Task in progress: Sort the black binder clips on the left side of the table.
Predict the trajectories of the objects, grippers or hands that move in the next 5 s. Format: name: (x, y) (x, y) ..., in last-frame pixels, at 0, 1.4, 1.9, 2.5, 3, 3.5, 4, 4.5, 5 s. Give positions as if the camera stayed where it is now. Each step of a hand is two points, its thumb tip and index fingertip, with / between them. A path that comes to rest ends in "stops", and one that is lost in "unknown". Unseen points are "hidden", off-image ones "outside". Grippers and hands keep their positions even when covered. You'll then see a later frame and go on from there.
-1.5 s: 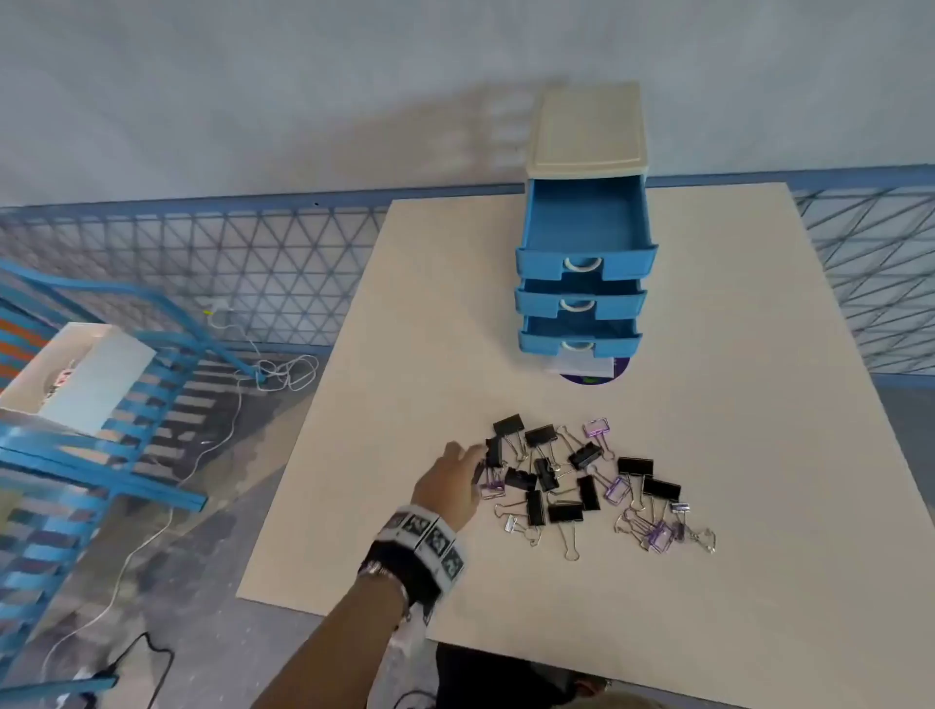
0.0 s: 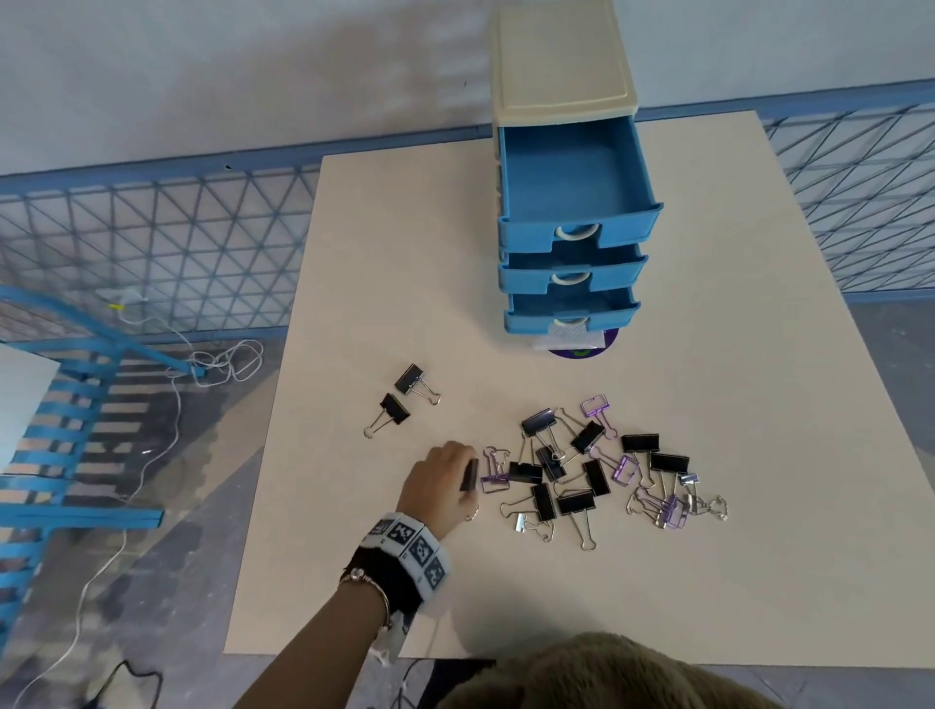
black binder clip: (544, 503) hidden hidden (431, 429) stops
black binder clip: (538, 422) (538, 422) (538, 422) (533, 423) (529, 423) (477, 421) (442, 381) stops
black binder clip: (551, 463) (551, 463) (551, 463) (551, 463) (539, 460) (485, 429) (455, 422) (455, 409) (455, 409)
black binder clip: (587, 436) (587, 436) (587, 436) (587, 436) (587, 436) (587, 436) (536, 399) (517, 375) (517, 375)
black binder clip: (596, 477) (596, 477) (596, 477) (596, 477) (579, 478) (557, 471) (530, 439) (502, 406) (496, 425)
black binder clip: (576, 503) (576, 503) (576, 503) (576, 503) (576, 503) (576, 503) (576, 503) (527, 506) (532, 460)

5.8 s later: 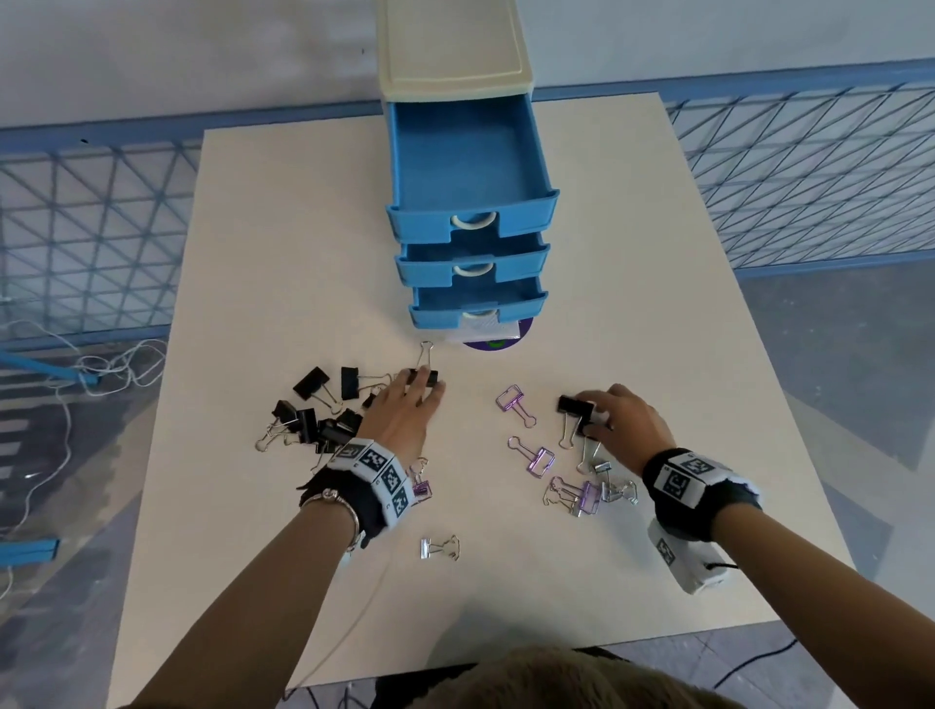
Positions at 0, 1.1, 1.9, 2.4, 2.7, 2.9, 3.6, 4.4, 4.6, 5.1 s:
black binder clip: (422, 377) (396, 398) stops
black binder clip: (574, 406) (462, 367) (417, 374) stops
black binder clip: (592, 421) (479, 380) (436, 403) stops
purple binder clip: (419, 488) hidden (421, 485) (487, 506) (536, 482) (540, 476) (542, 429) (520, 402) stops
purple binder clip: (538, 459) (538, 459) (538, 505) (539, 536) (547, 534) (557, 528) (520, 461) (509, 459) stops
purple binder clip: (511, 399) (511, 399) (528, 450) (540, 486) (585, 503) (594, 504) (561, 451) stops
purple binder clip: (586, 497) (586, 497) hidden hidden hidden hidden hidden (559, 505) (548, 496) (540, 491)
left hand: (414, 417)/(439, 374) (439, 504)/(445, 473) (413, 531)/(418, 488) (491, 524)/(492, 498) (524, 572)/(537, 521) (546, 553)/(552, 501) (585, 497)/(582, 481) (553, 565)/(570, 531) (547, 566)/(558, 519) (441, 595)/(451, 535)
right hand: (586, 429)/(575, 400) (474, 384)/(460, 363) (519, 568)/(497, 509) (566, 547)/(532, 512) (605, 553)/(571, 508) (615, 558)/(584, 511) (645, 559)/(609, 524) (635, 553)/(610, 507) (629, 561)/(599, 516) (608, 575)/(582, 529)

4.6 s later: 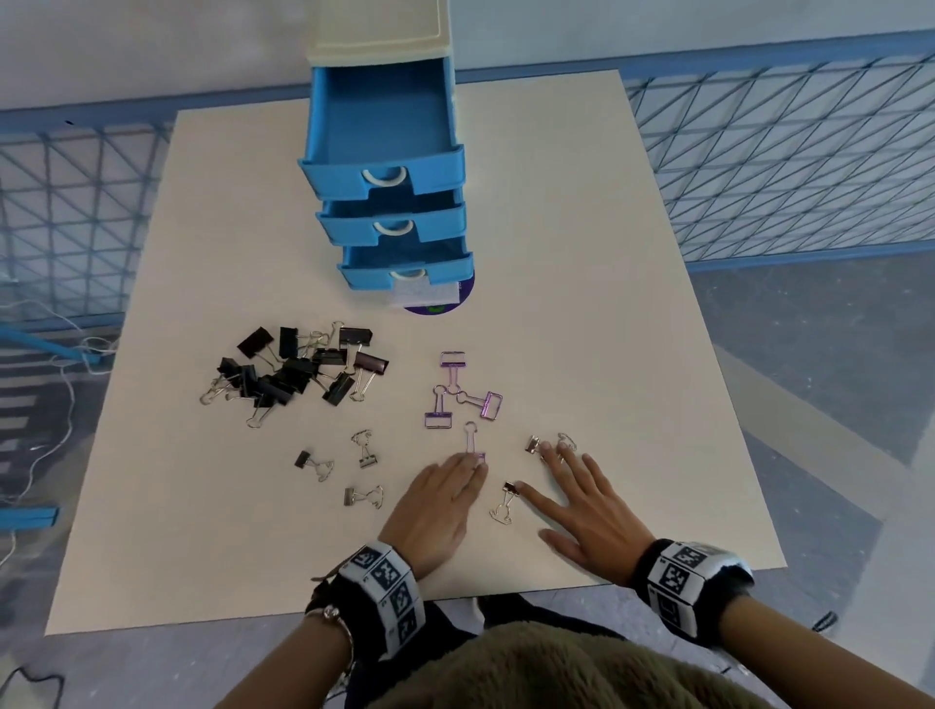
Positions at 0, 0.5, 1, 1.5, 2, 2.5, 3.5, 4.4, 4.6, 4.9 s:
black binder clip: (254, 342) (254, 342) (254, 342) (254, 342) (254, 342) (254, 342) (254, 342) (250, 345) (215, 384) (206, 419)
black binder clip: (288, 342) (288, 342) (288, 342) (288, 342) (288, 342) (288, 342) (288, 342) (271, 343) (239, 379) (229, 413)
black binder clip: (355, 336) (355, 336) (355, 336) (355, 336) (355, 336) (355, 336) (355, 336) (338, 350) (316, 386) (313, 417)
purple binder clip: (453, 363) (453, 363) (453, 363) (453, 363) (453, 363) (453, 363) (446, 412) stops
purple binder clip: (473, 453) (465, 447) (465, 447) (465, 447) (465, 447) (465, 447) (451, 479) stops
silver binder clip: (307, 460) (307, 460) (307, 460) (408, 481) hidden hidden hidden hidden hidden hidden
silver binder clip: (507, 493) (507, 493) (507, 493) (507, 493) (536, 476) hidden hidden hidden hidden hidden
silver binder clip: (532, 444) (532, 444) (532, 444) (532, 444) (540, 444) (593, 414) stops
left hand: (462, 515)/(481, 474) (366, 544)/(380, 488) (414, 515)/(420, 480) (420, 548)/(424, 500) (521, 562)/(509, 482) (584, 499)/(562, 427) (429, 442)/(432, 391) (264, 377)/(269, 340) (236, 415)/(241, 380) (229, 452)/(231, 416)
right hand: (541, 513)/(522, 473) (521, 526)/(505, 486) (522, 528)/(503, 487) (508, 564)/(488, 499) (533, 547)/(525, 477) (571, 492)/(579, 432) (429, 508)/(447, 440) (263, 408)/(307, 358) (229, 438)/(276, 378) (228, 483)/(272, 419)

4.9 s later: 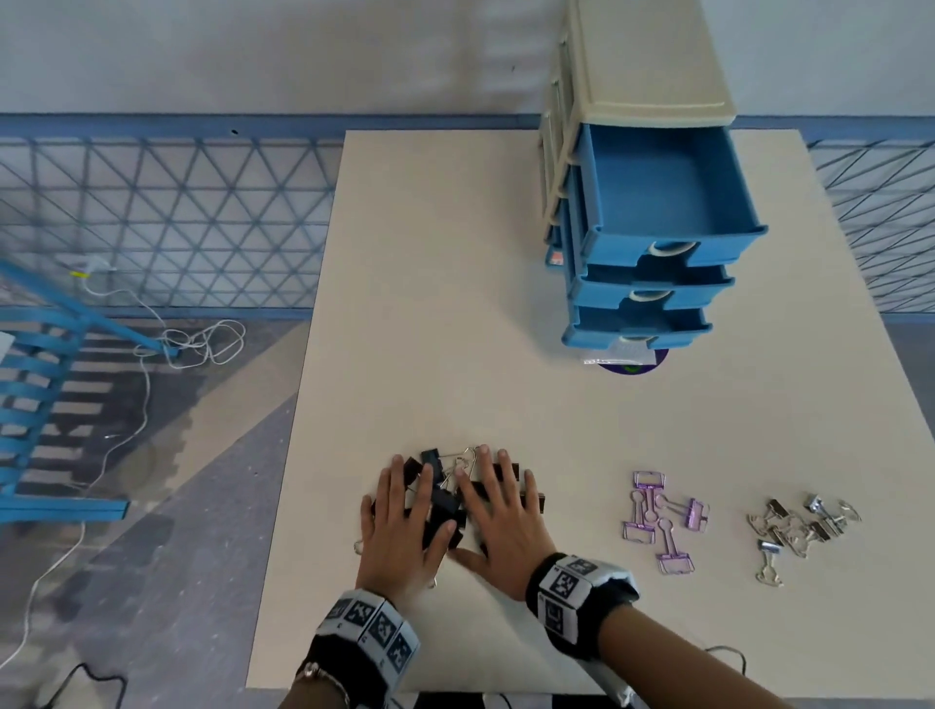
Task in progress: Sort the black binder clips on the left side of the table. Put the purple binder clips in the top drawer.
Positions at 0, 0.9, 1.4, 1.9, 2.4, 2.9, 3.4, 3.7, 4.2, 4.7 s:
purple binder clip: (649, 482) (649, 482) (649, 482) (649, 482) (649, 482) (649, 482) (649, 482) (644, 490) (634, 504) (810, 301)
purple binder clip: (638, 529) (638, 529) (610, 511) (623, 445) (598, 455) (633, 170) (625, 183) stops
purple binder clip: (692, 513) (692, 513) (701, 524) (723, 558) (700, 566) (692, 567) (711, 558) (713, 550) (715, 532) (741, 524)
purple binder clip: (673, 560) (673, 560) (673, 560) (673, 560) (678, 566) (680, 573) (692, 561) (695, 552) (696, 537) (724, 528)
left hand: (451, 513)/(428, 465) (633, 553)/(642, 506) (627, 551)/(622, 531) (646, 484)/(647, 467) (636, 492)/(629, 478) (708, 211)/(710, 166) (652, 483)/(677, 466) (617, 527)/(660, 498) (607, 485)/(605, 477) (661, 278)/(660, 276)
right hand: (440, 543)/(465, 471) (720, 526)/(699, 487) (708, 527)/(687, 502) (709, 559)/(690, 512) (689, 571)/(682, 547) (676, 575)/(669, 543) (712, 561)/(688, 540) (705, 545)/(686, 528) (692, 533)/(675, 512) (693, 521)/(679, 508)

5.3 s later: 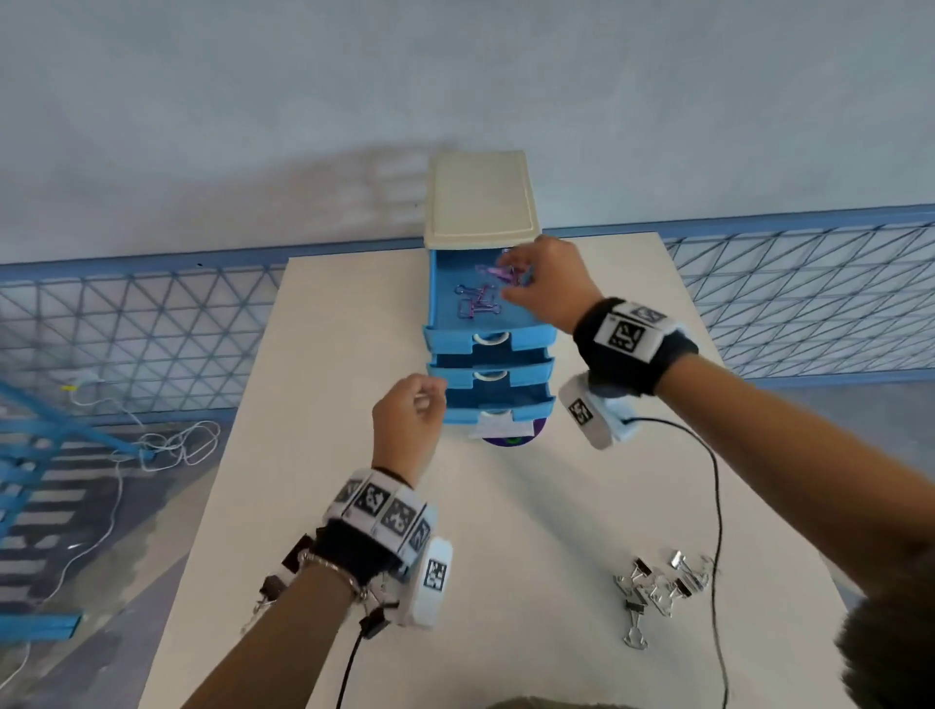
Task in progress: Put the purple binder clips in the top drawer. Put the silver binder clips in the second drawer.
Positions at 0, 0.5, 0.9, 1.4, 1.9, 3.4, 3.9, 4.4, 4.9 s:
blue top drawer: (488, 303) (488, 303) (489, 301) (485, 283) (482, 257) stops
purple binder clip: (497, 273) (475, 297) (475, 297) (475, 297) hidden hidden hidden hidden hidden
silver binder clip: (678, 560) (678, 560) (678, 560) (678, 560) (678, 560) (664, 589) (614, 573) (630, 569) (648, 581)
left hand: (435, 387)/(441, 387) (452, 603)/(463, 574) outside/(478, 659) outside/(487, 634) outside/(489, 637) (590, 596)/(631, 571) (558, 586)/(548, 561) (557, 580)/(567, 546) (551, 563)/(554, 551)
right hand: (501, 292)/(497, 266) (535, 328)/(545, 293) (515, 335)/(545, 282) (510, 297)/(542, 235) (509, 248)/(528, 203) (678, 605)/(663, 566) (619, 591)/(608, 547) (643, 583)/(630, 559) (653, 603)/(645, 581)

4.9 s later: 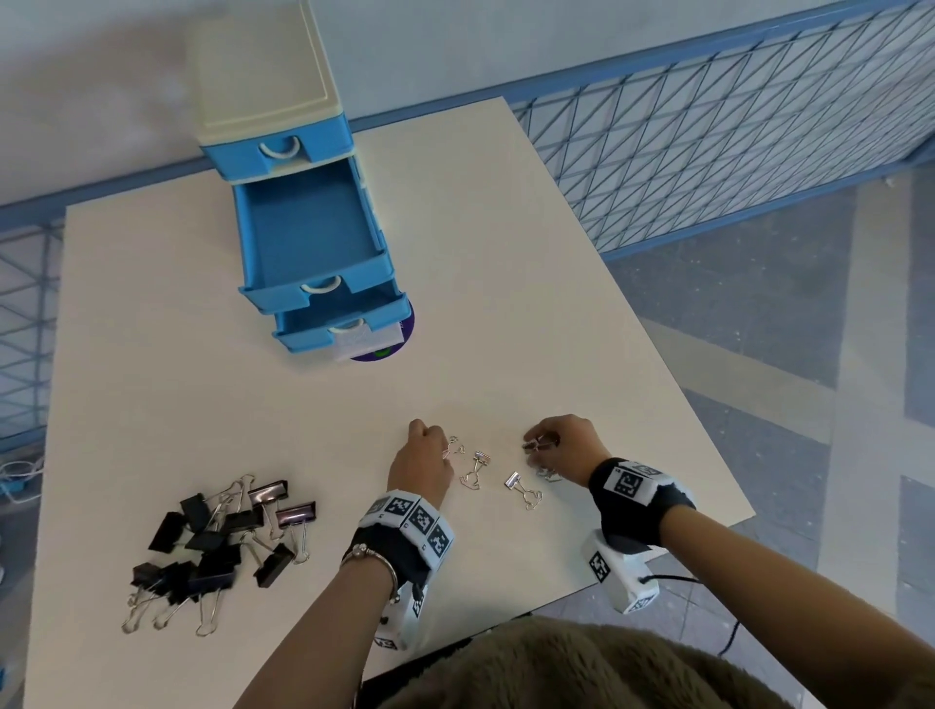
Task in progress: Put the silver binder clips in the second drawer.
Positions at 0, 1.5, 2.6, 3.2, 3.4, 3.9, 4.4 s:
silver binder clip: (516, 484) (516, 484) (523, 471) hidden hidden hidden (307, 210)
silver binder clip: (478, 463) (478, 463) (478, 463) (481, 454) (480, 446) (420, 396) (311, 245)
silver binder clip: (536, 443) (345, 221) stops
left hand: (439, 456)/(442, 444) (337, 344)/(342, 328) (436, 563)/(419, 499) (433, 584)/(405, 504) (433, 590)/(413, 527) (445, 602)/(421, 528) (449, 612)/(424, 531)
right hand: (535, 460)/(528, 444) (341, 187)/(328, 171) (518, 477)/(507, 464) (484, 446)/(478, 452) (483, 441)/(476, 446) (436, 397)/(429, 391) (303, 230)/(315, 205)

